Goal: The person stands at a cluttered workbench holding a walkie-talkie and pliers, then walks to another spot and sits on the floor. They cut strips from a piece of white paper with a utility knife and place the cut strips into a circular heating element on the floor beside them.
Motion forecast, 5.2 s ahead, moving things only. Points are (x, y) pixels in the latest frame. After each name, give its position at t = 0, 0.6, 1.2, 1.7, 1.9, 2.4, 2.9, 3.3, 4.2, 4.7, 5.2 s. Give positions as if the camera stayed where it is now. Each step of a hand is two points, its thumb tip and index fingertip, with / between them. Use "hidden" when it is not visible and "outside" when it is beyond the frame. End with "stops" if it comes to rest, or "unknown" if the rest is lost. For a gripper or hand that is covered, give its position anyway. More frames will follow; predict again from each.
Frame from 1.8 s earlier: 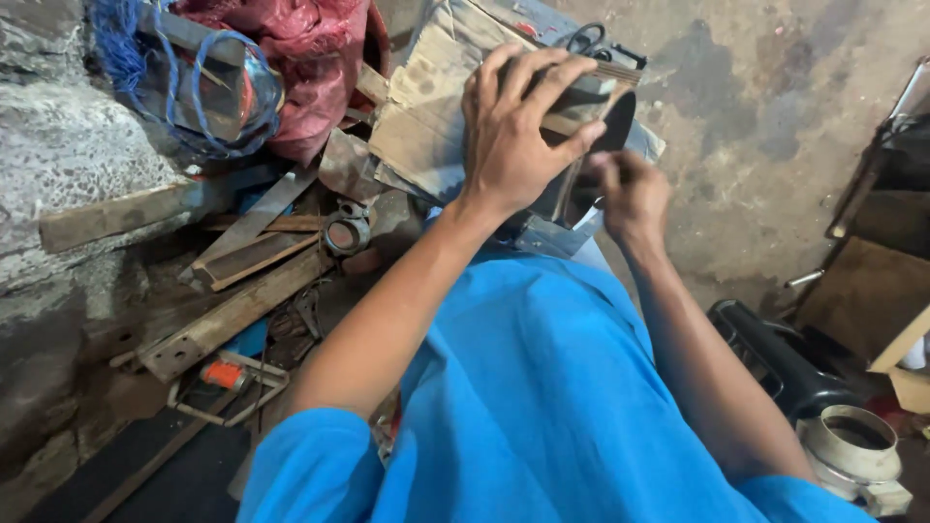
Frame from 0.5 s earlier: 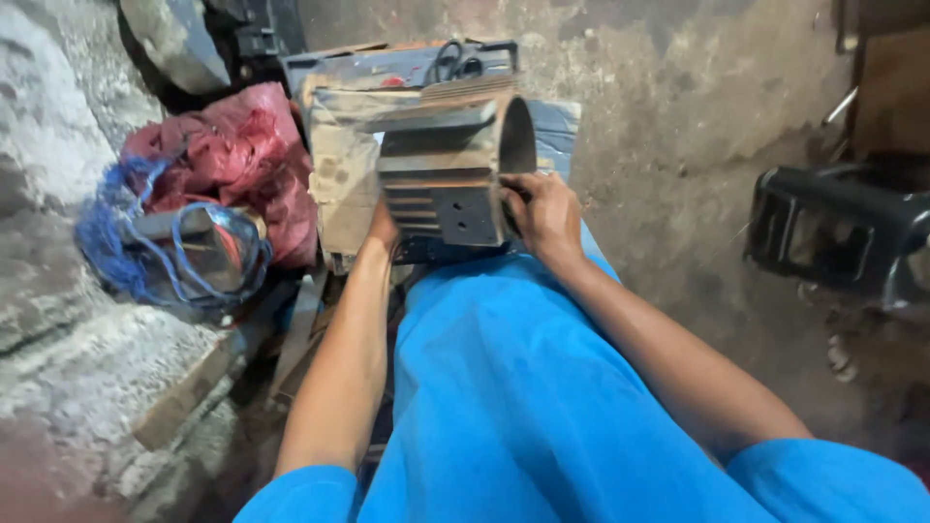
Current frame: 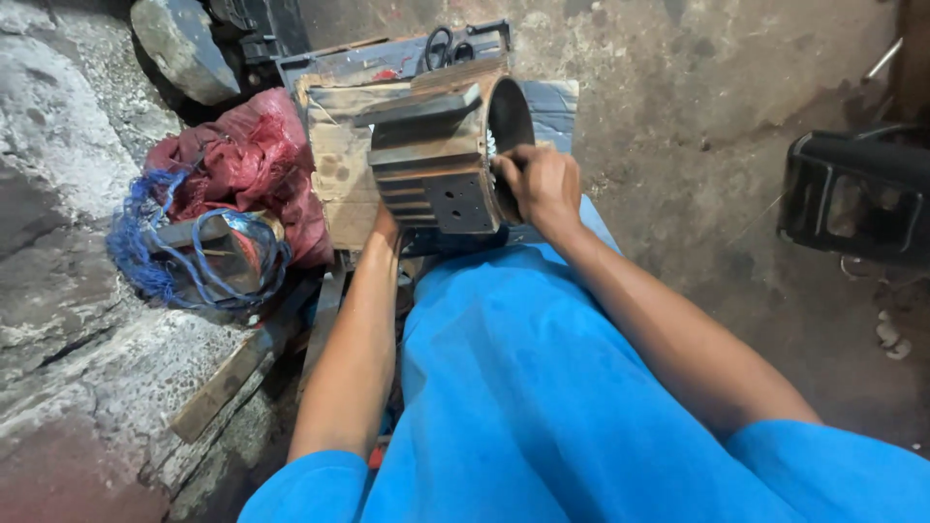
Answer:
ribbed metal motor stator housing: (448, 157) (449, 158) (447, 158) (441, 170) (435, 170) (374, 186) (375, 188) (372, 225) (355, 212) (338, 236) (338, 236)
white paper strip: hidden hidden hidden hidden hidden hidden hidden hidden (474, 158) (468, 313) (448, 339)
small bunch of white paper strips: hidden hidden hidden hidden hidden hidden hidden (385, 133) (444, 180) stops
left hand: (403, 168)/(418, 162) (403, 173)/(417, 161) (410, 157)/(426, 147) (383, 187)/(401, 179) (341, 215)/(359, 205) (319, 202)/(301, 198) (320, 205)/(303, 197) (340, 268)/(319, 271) (325, 261)/(308, 266) (443, 307)/(428, 282) (435, 329)/(423, 307)
right hand: (495, 160)/(504, 157) (494, 162)/(504, 161) (499, 159)/(502, 160) (508, 122)/(512, 95) (499, 123)/(497, 93) (412, 135)/(424, 118) (444, 109)/(449, 97) (408, 137)/(392, 112) (471, 166)/(487, 153) (472, 301)/(465, 270) (454, 317)/(443, 299)

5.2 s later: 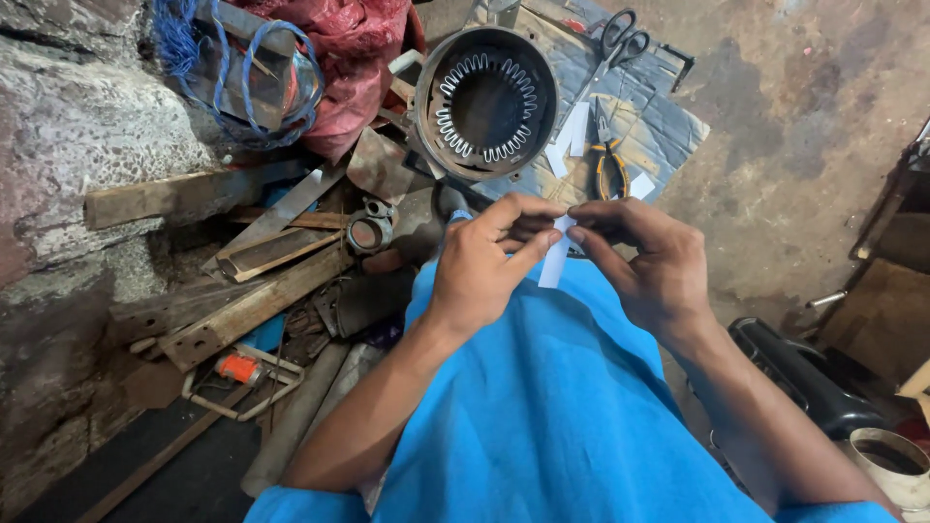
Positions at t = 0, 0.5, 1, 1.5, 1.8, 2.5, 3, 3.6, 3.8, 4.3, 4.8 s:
pliers with orange and black handles: (607, 150) (607, 150) (607, 150) (607, 150) (607, 150) (607, 150) (608, 151) (640, 251) (638, 244) (654, 251) (653, 254)
white paper strip: (557, 253) (552, 294) (559, 298) (555, 305) (553, 306) (560, 294) (555, 265) (574, 236) (578, 235) (590, 236) (586, 245)
left hand: (555, 236)/(557, 209) (551, 276)/(552, 255) (558, 276)/(560, 257) (556, 281)/(555, 266) (557, 281)/(556, 268) (564, 278)/(564, 264) (559, 246)/(552, 240) (575, 211)/(571, 209) (582, 209)/(577, 201) (600, 211)/(602, 203) (605, 209)/(602, 202)
right hand: (577, 237)/(578, 214) (571, 281)/(571, 257) (579, 287)/(579, 265) (577, 289)/(575, 268) (580, 290)/(577, 272) (584, 286)/(584, 272) (592, 178)/(633, 153) (624, 270)/(653, 247) (620, 276)/(640, 251) (628, 278)/(661, 271) (627, 278)/(654, 268)

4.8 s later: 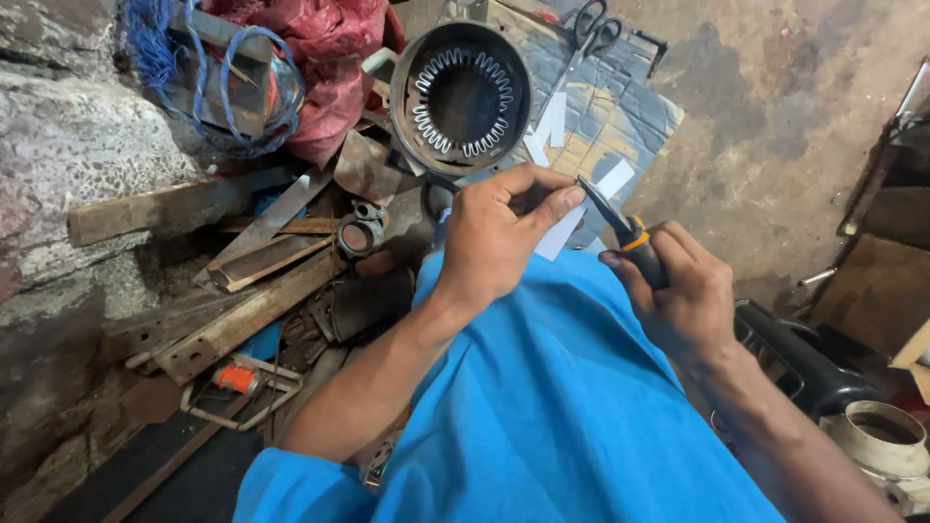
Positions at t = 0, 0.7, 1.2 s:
pliers with orange and black handles: (629, 235) (624, 205) (657, 178)
white paper strip: (561, 230) (582, 181) (571, 220)
left hand: (577, 193)/(574, 187) (568, 164)/(573, 155) (557, 234)/(560, 200)
right hand: (605, 261)/(632, 250) (589, 231)/(589, 211) (617, 220)/(623, 207)

